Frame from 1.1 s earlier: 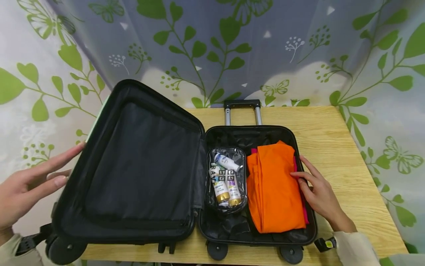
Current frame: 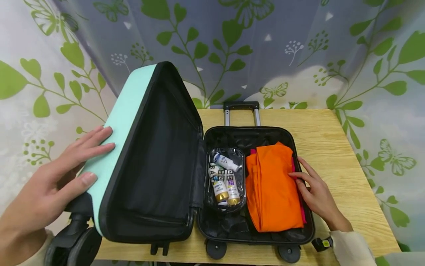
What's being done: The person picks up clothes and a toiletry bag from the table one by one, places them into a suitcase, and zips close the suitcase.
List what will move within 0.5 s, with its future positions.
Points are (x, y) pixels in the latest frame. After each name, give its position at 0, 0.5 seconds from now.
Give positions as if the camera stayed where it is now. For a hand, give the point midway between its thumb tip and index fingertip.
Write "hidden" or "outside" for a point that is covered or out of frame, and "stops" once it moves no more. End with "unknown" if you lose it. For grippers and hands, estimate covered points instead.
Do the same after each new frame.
left hand: (110, 159) (131, 153)

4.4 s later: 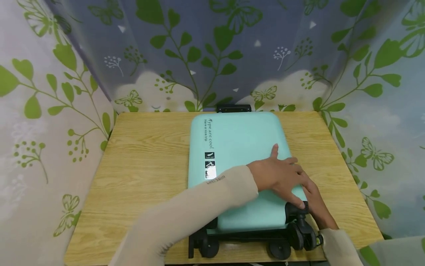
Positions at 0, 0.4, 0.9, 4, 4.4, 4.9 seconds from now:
left hand: (302, 190) (263, 166) (215, 150) (194, 158) (193, 181) (190, 209)

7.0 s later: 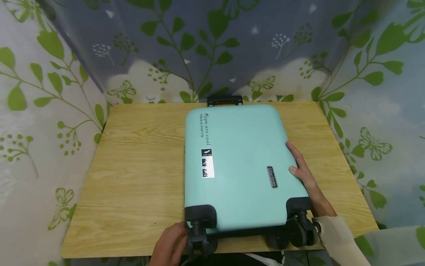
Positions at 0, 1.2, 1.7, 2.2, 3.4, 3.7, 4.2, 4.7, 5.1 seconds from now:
right hand: (284, 151) (279, 155) (274, 160) (243, 195) (221, 215) (220, 215) (221, 215) (221, 215) (211, 216)

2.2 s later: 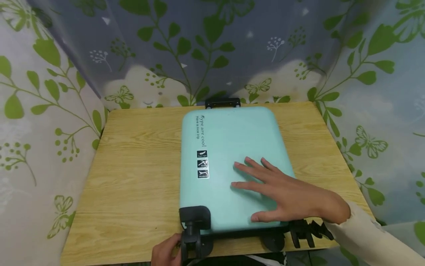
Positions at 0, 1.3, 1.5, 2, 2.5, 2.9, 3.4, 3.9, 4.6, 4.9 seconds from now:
right hand: (242, 196) (221, 217) (219, 217) (221, 217) (220, 216) (211, 218) (192, 222) (191, 218) (190, 222) (202, 226)

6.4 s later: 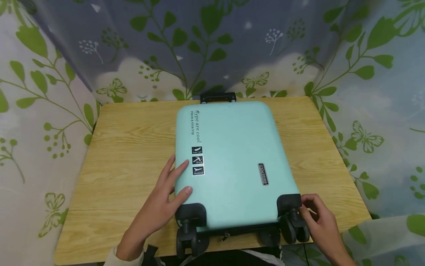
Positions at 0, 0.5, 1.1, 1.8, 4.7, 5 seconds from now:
right hand: (294, 197) (290, 215) (277, 227) (235, 239) unknown

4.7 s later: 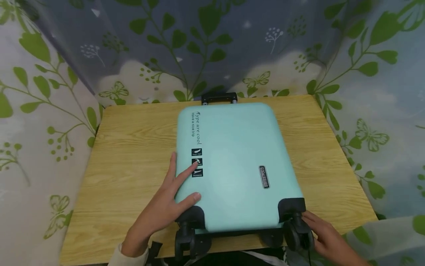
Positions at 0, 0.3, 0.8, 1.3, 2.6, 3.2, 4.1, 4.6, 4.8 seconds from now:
mint green hard-shell suitcase: (236, 168) (236, 167) (233, 169) (226, 171) (227, 173) (221, 164) (216, 150) (215, 140) (215, 140)
left hand: (197, 175) (199, 177) (194, 178) (180, 175) (169, 198) (156, 159) (157, 118) (160, 105) (159, 102)

